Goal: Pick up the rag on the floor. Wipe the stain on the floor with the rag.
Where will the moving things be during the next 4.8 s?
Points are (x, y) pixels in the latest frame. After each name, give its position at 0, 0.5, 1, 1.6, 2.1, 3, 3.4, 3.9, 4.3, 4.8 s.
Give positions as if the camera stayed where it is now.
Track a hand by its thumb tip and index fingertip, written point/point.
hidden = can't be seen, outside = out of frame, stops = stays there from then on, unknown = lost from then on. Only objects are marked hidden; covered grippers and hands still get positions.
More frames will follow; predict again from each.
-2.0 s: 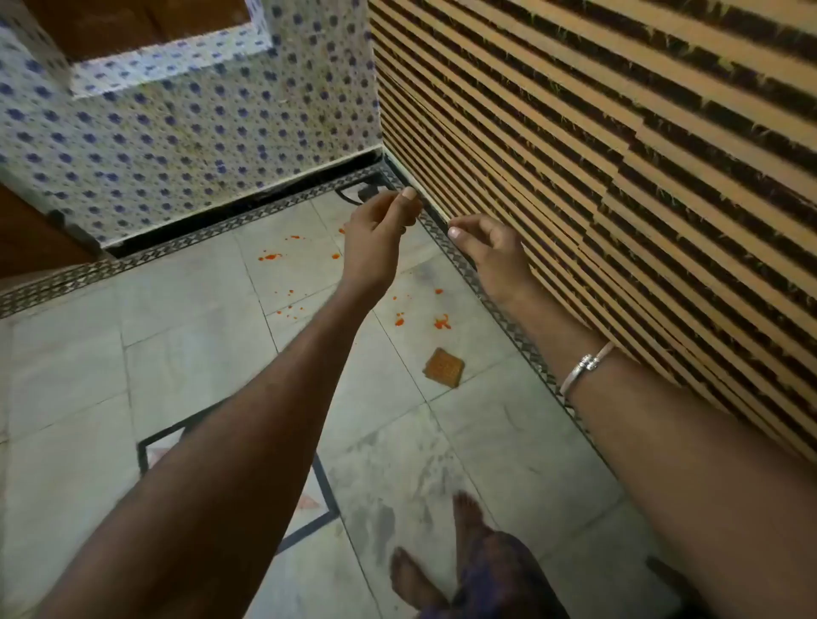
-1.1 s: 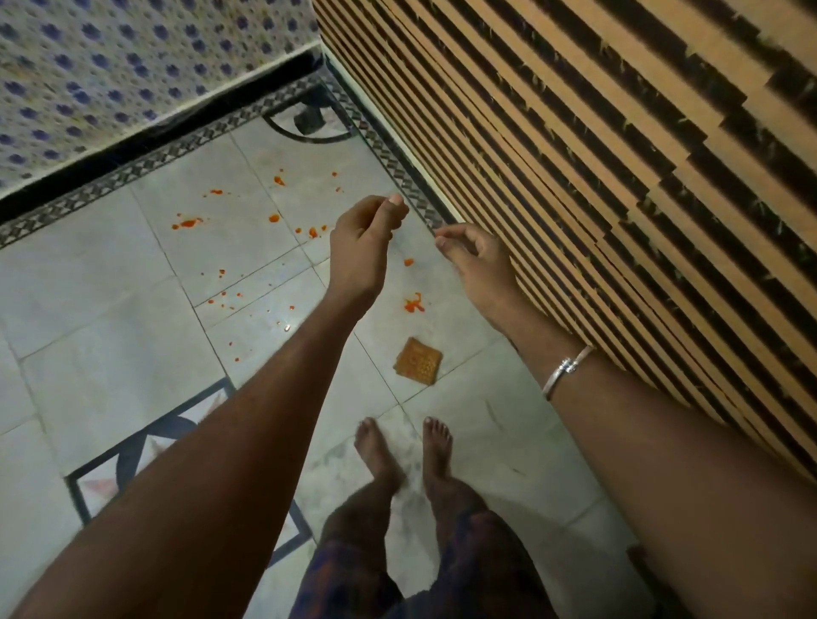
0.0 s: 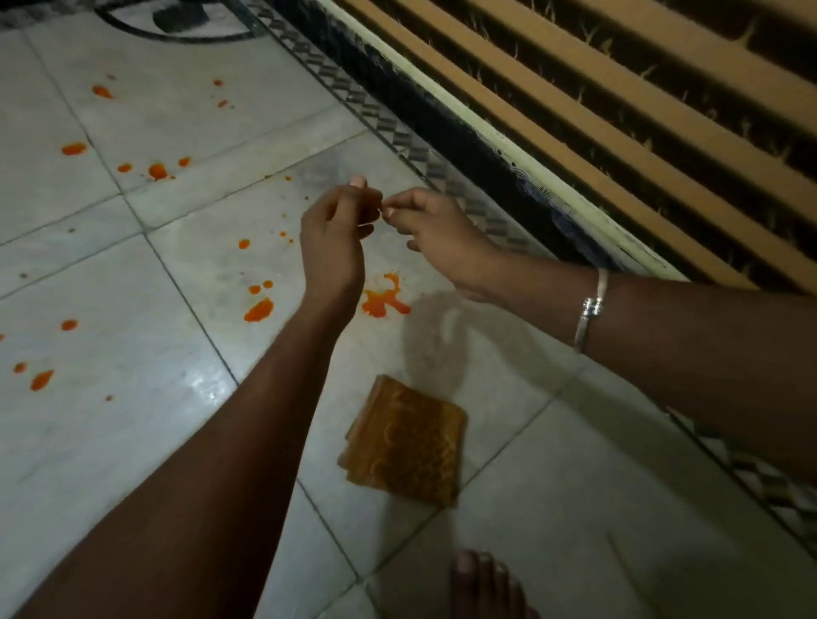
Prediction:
yellow-brown patterned rag: (405, 442) (405, 442) (393, 419) (328, 199) (301, 217) (307, 236) (280, 215) (248, 225) (251, 203) (303, 225)
left hand: (350, 182)/(382, 199) (337, 233)/(364, 250) (348, 275)/(362, 286) (298, 184)/(290, 163) (273, 179)/(301, 188) (303, 222)/(307, 201) (204, 134)/(226, 146) (205, 124)/(230, 126) (94, 47)/(169, 61) (275, 228)/(229, 151)
right hand: (390, 210)/(379, 208) (364, 345)/(365, 329) (386, 393)/(375, 377) (331, 151)/(337, 116) (280, 171)/(284, 192) (307, 168)/(285, 199) (367, 134)/(337, 192) (278, 237)/(260, 208) (273, 202)/(256, 183) (313, 187)/(317, 170)

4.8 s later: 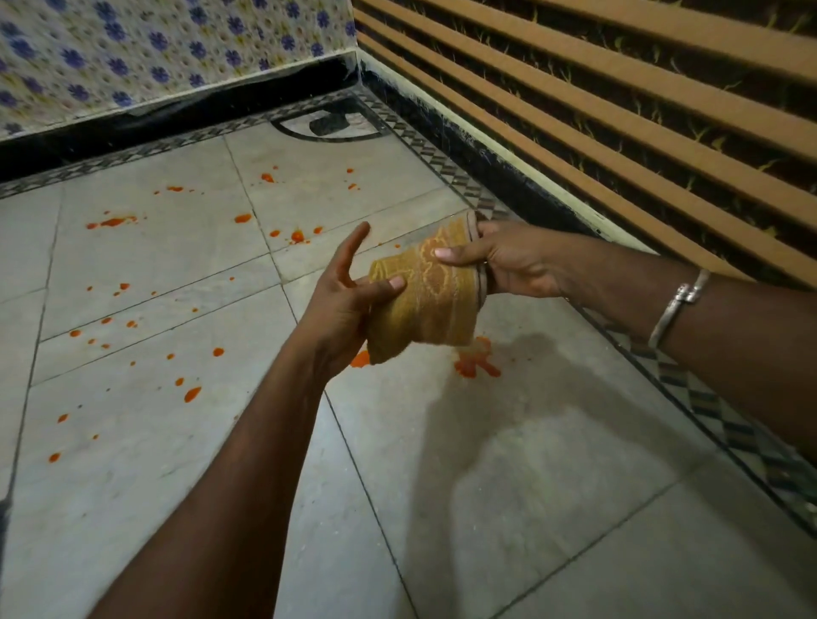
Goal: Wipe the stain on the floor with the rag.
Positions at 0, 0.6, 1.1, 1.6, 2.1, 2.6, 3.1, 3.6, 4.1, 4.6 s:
yellow-brown patterned rag: (425, 288) (413, 300) (465, 344) (494, 433) (494, 429) (477, 357) (456, 318) (440, 325) (428, 346) (430, 358)
left hand: (402, 289)/(374, 227) (395, 281)/(383, 265) (431, 347)/(440, 326) (496, 429)/(484, 406) (543, 448)/(527, 399) (517, 366)/(500, 328) (495, 321)/(475, 291) (478, 327)/(454, 298) (464, 351)/(441, 319) (467, 361)/(441, 329)
right hand: (438, 259)/(437, 244) (431, 288)/(424, 268) (489, 334)/(478, 326) (532, 391)/(533, 378) (539, 370)/(548, 335) (543, 353)/(562, 323) (549, 353)/(564, 320) (518, 358)/(525, 326) (513, 362)/(519, 330) (523, 356)/(522, 329)

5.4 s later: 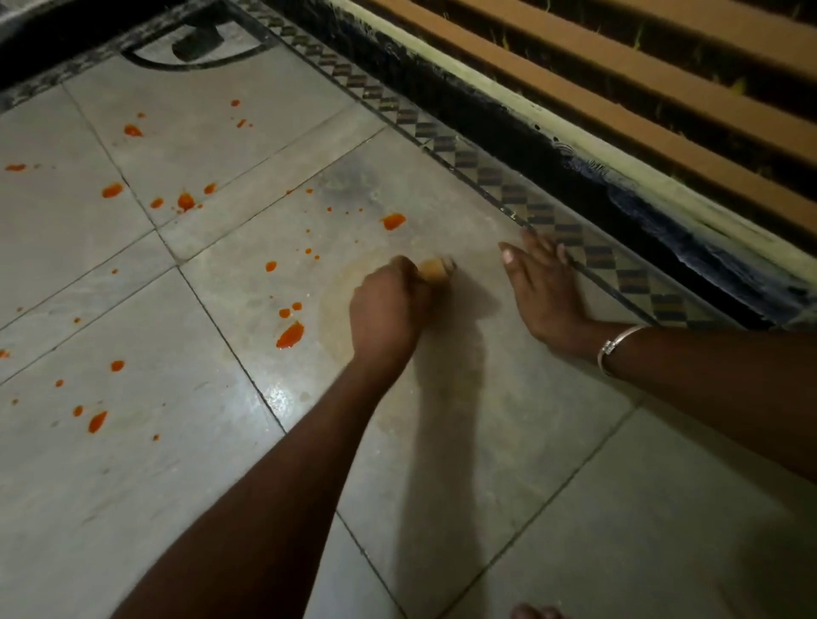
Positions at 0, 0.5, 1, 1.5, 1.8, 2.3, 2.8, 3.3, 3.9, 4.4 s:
yellow-brown patterned rag: (421, 278) (433, 349) (395, 362) (404, 329) (382, 206) (372, 216) (340, 234) (367, 233) (311, 207) (283, 219)
left hand: (417, 281)/(420, 283) (431, 323)/(412, 291) (445, 367)/(419, 326) (435, 336)/(425, 292) (372, 219)/(371, 196) (408, 211)/(391, 180) (375, 225)/(351, 200) (405, 225)/(386, 202) (342, 200)/(323, 175) (294, 207)/(289, 195)
right hand: (509, 254)/(504, 242) (486, 269)/(478, 250) (471, 308)/(472, 270) (460, 265)/(469, 233) (450, 224)/(459, 184) (443, 230)/(461, 193) (440, 231)/(450, 197) (420, 233)/(426, 199) (405, 252)/(407, 219) (402, 256)/(407, 225)

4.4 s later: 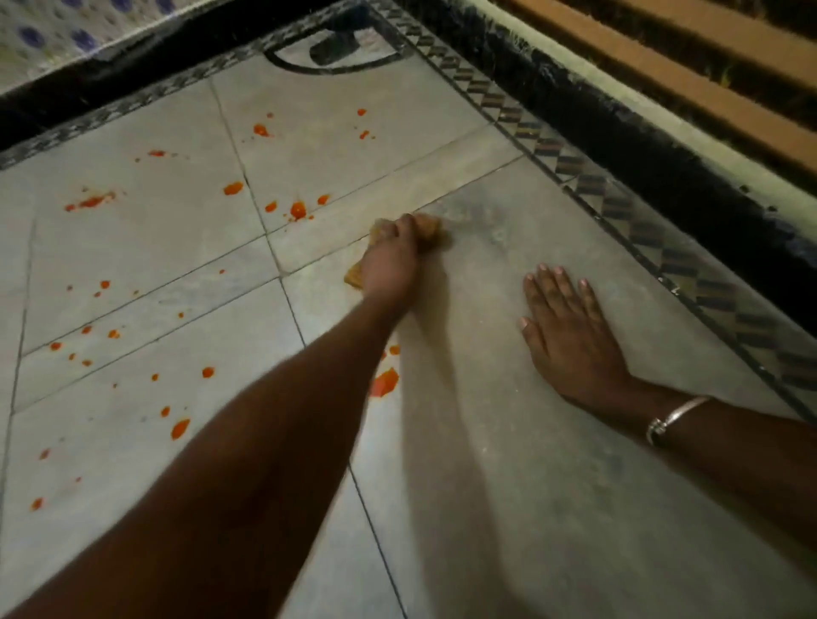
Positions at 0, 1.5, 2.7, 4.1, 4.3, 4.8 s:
yellow-brown patterned rag: (394, 249) (399, 379) (359, 328) (364, 352) (369, 339) (297, 229)
left hand: (411, 239)/(406, 223) (449, 358)/(412, 321) (396, 308)/(367, 279) (362, 349)/(356, 361) (327, 302)/(336, 311) (208, 195)/(270, 200)
right hand: (527, 319)/(535, 279) (469, 367)/(467, 321) (468, 367)/(472, 318) (477, 382)/(476, 331) (442, 322)/(439, 261) (280, 200)/(282, 191)

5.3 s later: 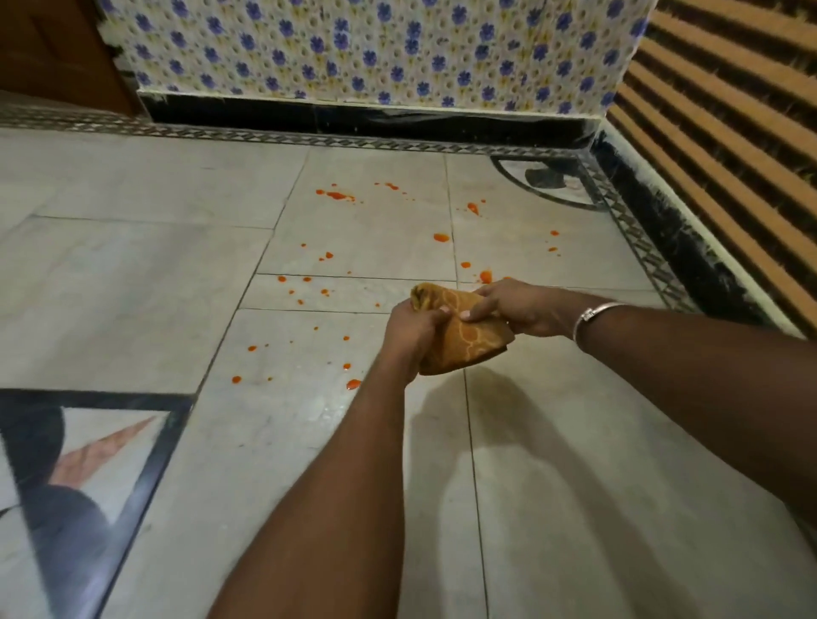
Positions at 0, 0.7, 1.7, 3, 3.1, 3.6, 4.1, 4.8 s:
yellow-brown patterned rag: (460, 332) (417, 349) (392, 367) (350, 359) (369, 376) (375, 348) (423, 420) (408, 423)
left hand: (447, 309)/(441, 306) (408, 326)/(395, 303) (420, 354)/(397, 329) (376, 347)/(353, 325) (397, 366)/(373, 341) (392, 366)/(379, 350) (385, 371)/(356, 354) (443, 408)/(420, 374)
right hand: (462, 321)/(460, 315) (451, 348)/(454, 322) (455, 354)/(458, 324) (455, 355)/(455, 325) (454, 355)/(455, 325) (467, 376)/(465, 347) (471, 389)/(468, 357) (459, 407)/(456, 369)

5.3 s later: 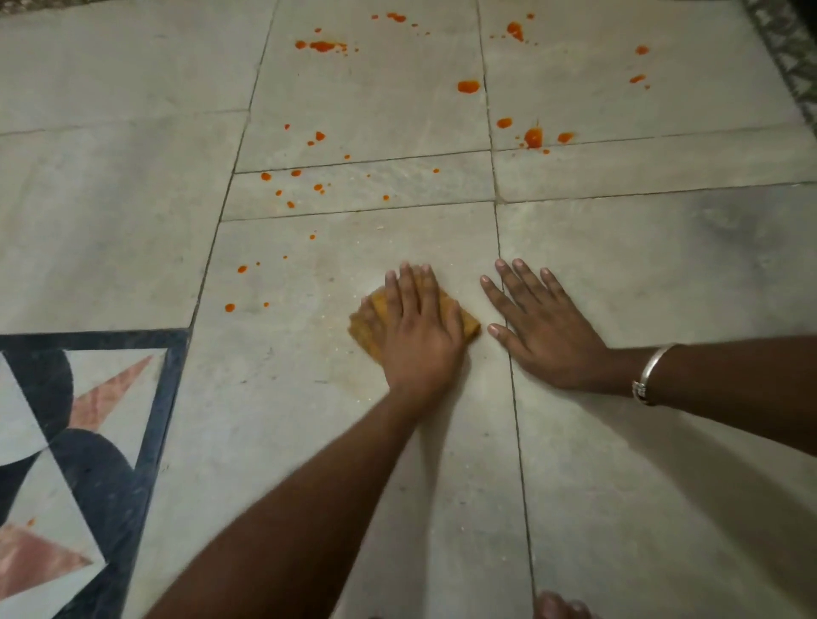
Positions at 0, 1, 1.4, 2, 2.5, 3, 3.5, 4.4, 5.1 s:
yellow-brown patterned rag: (411, 327) (349, 277) (350, 287) (315, 236) (301, 251) (299, 236) (252, 246) (212, 276) (265, 294)
left hand: (452, 301)/(421, 265) (375, 254)/(349, 223) (390, 271)/(344, 240) (298, 211)/(301, 221) (335, 238)/(314, 206) (333, 234)/(319, 195) (287, 238)/(264, 206) (245, 253)/(207, 234) (309, 285)/(273, 250)
right hand: (494, 324)/(490, 276) (440, 284)/(439, 242) (438, 280)/(437, 238) (387, 243)/(389, 202) (360, 260)/(360, 217) (356, 250)/(359, 216) (348, 252)/(359, 213) (341, 261)/(344, 222) (331, 290)/(344, 248)

